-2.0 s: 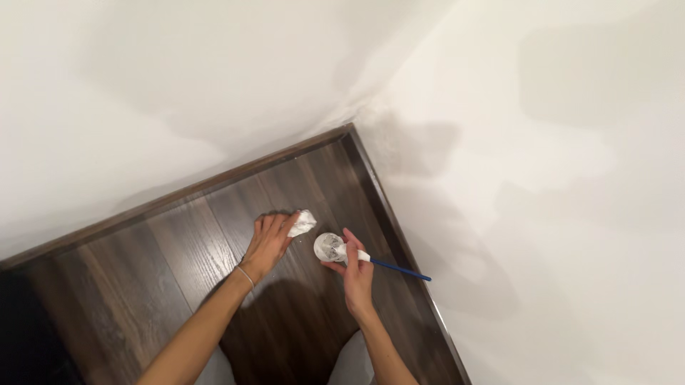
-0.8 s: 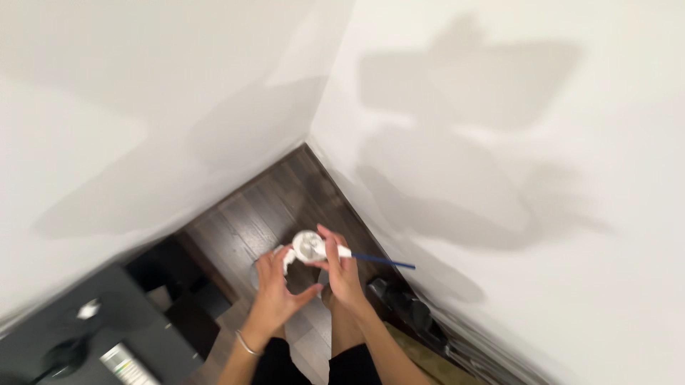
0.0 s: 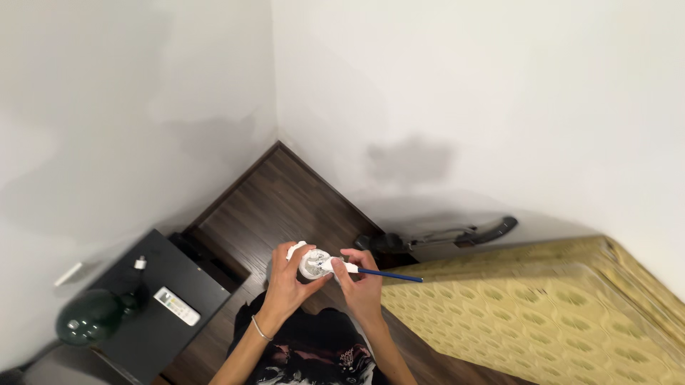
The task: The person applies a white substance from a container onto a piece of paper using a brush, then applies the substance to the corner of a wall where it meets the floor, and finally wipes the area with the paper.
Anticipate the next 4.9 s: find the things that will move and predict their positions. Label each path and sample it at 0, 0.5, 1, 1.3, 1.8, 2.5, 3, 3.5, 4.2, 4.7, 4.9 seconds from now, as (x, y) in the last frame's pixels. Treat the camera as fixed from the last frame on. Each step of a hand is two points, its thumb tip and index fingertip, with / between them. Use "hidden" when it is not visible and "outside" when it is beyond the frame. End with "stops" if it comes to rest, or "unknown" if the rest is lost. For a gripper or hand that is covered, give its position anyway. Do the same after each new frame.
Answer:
small jar of white paint: (315, 264) (333, 316) (312, 370) outside outside outside (308, 353) (307, 320) (309, 256) (311, 227) (315, 230)
blue paintbrush wrapped with tissue: (368, 272) (391, 321) (382, 364) outside outside outside (408, 378) (391, 323) (371, 257) (363, 238) (364, 245)
crumpled white paper tissue: (295, 249) (311, 300) (286, 358) (271, 381) outside (283, 376) (277, 336) (282, 305) (291, 241) (293, 217) (297, 222)
left hand: (329, 280)/(313, 250) (346, 329)/(331, 295) (330, 381)/(308, 353) outside/(296, 371) outside outside (311, 363)/(305, 340) (309, 327)/(306, 305) (312, 268)/(310, 240) (315, 241)/(309, 215) (316, 244)/(311, 219)
right hand: (335, 261)/(340, 253) (359, 320)/(361, 310) (356, 359)/(344, 354) outside outside outside (379, 367)/(376, 360) (365, 316)/(359, 318) (355, 253)/(348, 260) (349, 237)/(346, 238) (345, 245)/(347, 245)

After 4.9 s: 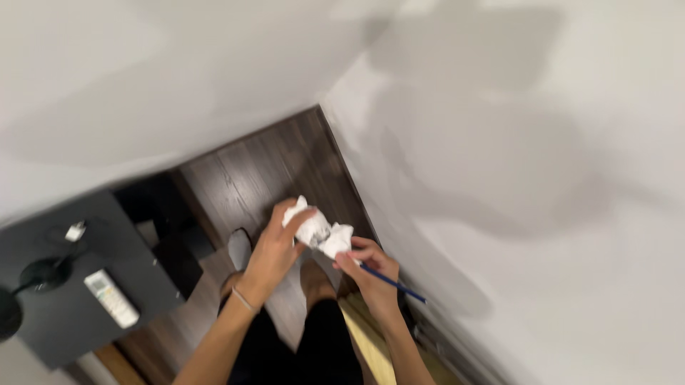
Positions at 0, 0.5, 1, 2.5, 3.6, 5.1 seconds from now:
small jar of white paint: (312, 228) (314, 235) (294, 209) stops
blue paintbrush wrapped with tissue: (366, 267) (368, 278) (363, 225) (349, 183) stops
crumpled white paper tissue: (294, 211) (297, 215) (277, 202) (283, 211) stops
left hand: (308, 243)/(314, 213) (313, 250)/(314, 217) (307, 224)/(291, 193) (312, 227)/(297, 198) stops
right hand: (343, 259)/(346, 259) (341, 265)/(342, 260) (355, 212)/(361, 213) (345, 173)/(347, 172) (340, 171)/(343, 171) (344, 167)/(349, 171)

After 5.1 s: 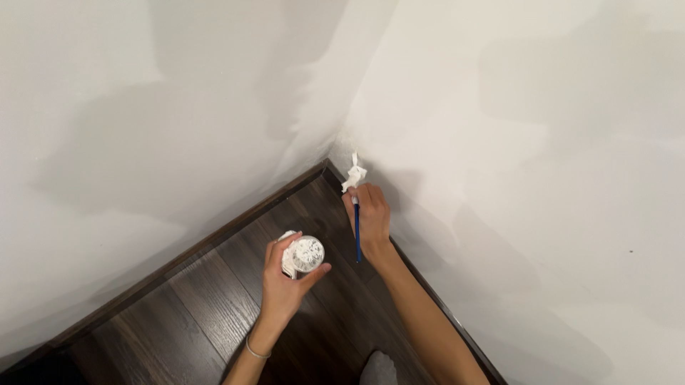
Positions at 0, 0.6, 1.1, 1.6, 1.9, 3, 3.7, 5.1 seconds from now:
small jar of white paint: (306, 253) (308, 257) (310, 256) (309, 262) (310, 262) (321, 275) (324, 273) (310, 283)
blue paintbrush wrapped with tissue: (356, 205) (363, 215) (372, 227) (392, 282) (412, 286) (390, 294) (381, 267) (373, 310)
crumpled white paper tissue: (288, 255) (290, 256) (292, 256) (290, 259) (288, 258) (299, 260) (304, 258) (287, 266)
left hand: (328, 267)/(301, 235) (329, 268)/(303, 236) (331, 270)/(305, 239) (327, 274)/(303, 240) (326, 274)/(304, 243) (324, 284)/(318, 258) (328, 286)/(324, 257) (334, 283)/(297, 267)
right hand: (346, 193)/(352, 192) (354, 204)/(359, 202) (363, 218)/(367, 217) (374, 273)/(377, 259) (396, 284)/(390, 274) (359, 280)/(365, 285) (352, 256)/(361, 272) (337, 297)/(344, 301)

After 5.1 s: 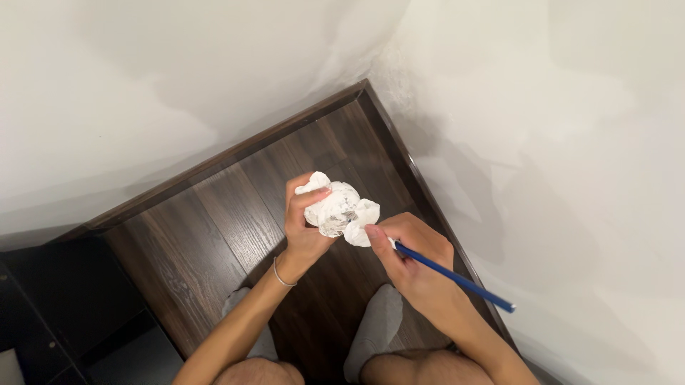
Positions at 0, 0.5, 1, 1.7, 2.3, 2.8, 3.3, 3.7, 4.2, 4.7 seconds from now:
small jar of white paint: (335, 209) (340, 210) (340, 216) (329, 208) (332, 208) (326, 195) (330, 195) (330, 192) stops
blue paintbrush wrapped with tissue: (407, 251) (418, 247) (429, 267) (430, 243) (424, 241) (432, 229) (421, 195) (404, 175) stops
crumpled white paper tissue: (314, 186) (316, 185) (308, 209) (296, 203) (300, 203) (299, 192) (306, 197) (305, 194) stops
left hand: (358, 214)/(326, 189) (365, 231)/(327, 189) (355, 223)/(318, 211) (353, 217)/(305, 205) (350, 212)/(308, 204) (350, 207)/(306, 188) (347, 211)/(312, 184) (348, 210)/(313, 181) stops
right hand: (370, 230)/(375, 236) (379, 227)/(379, 230) (387, 241)/(395, 244) (395, 218)/(386, 229) (390, 216)/(380, 231) (428, 209)/(410, 224) (408, 181)/(415, 169) (396, 161)/(403, 153) (393, 158)/(401, 160) (397, 154)/(405, 160)

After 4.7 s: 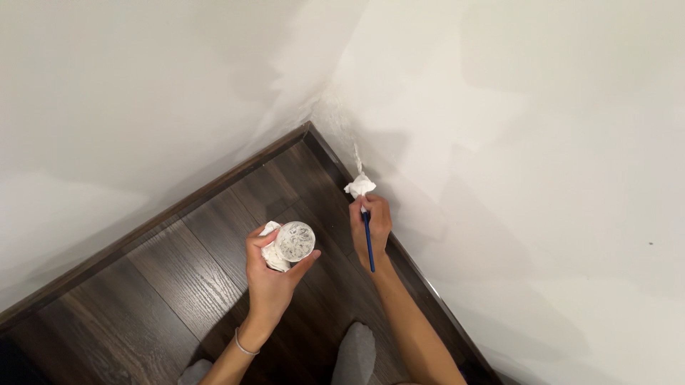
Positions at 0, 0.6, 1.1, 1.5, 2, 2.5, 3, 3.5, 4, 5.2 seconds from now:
blue paintbrush wrapped with tissue: (364, 211) (363, 205) (366, 200) (368, 196) (369, 206) (370, 216) (367, 221) (367, 223) (364, 218) (353, 218)
right hand: (357, 196)/(364, 202) (356, 193)/(364, 194) (358, 191)/(366, 192) (360, 188)/(366, 185) (362, 191)/(368, 192) (364, 203)/(371, 207) (360, 210)/(366, 213) (362, 207)/(367, 211) (357, 207)/(362, 211) (345, 210)/(349, 208)

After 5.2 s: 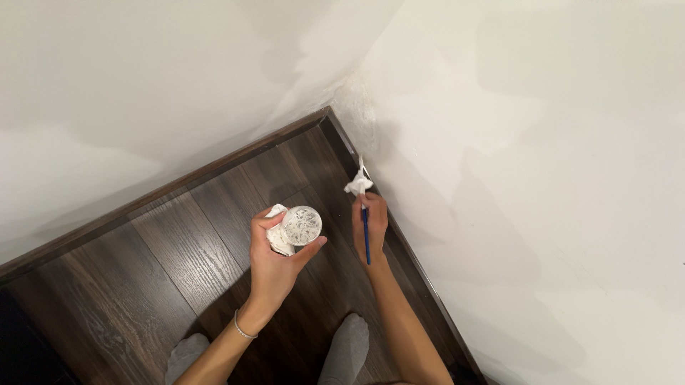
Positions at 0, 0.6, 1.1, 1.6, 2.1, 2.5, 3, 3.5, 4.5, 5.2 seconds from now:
blue paintbrush wrapped with tissue: (364, 209) (369, 212) (373, 207) (372, 213) (376, 209) (377, 206) (377, 215) (385, 218) (385, 213) (381, 202)
right hand: (357, 200)/(362, 198) (362, 200)/(367, 201) (365, 196)/(370, 195) (366, 201)/(371, 202) (370, 196)/(375, 199) (372, 192)/(376, 195) (370, 206)/(373, 202) (377, 213)/(376, 200) (382, 209)/(377, 194) (379, 201)/(375, 186)

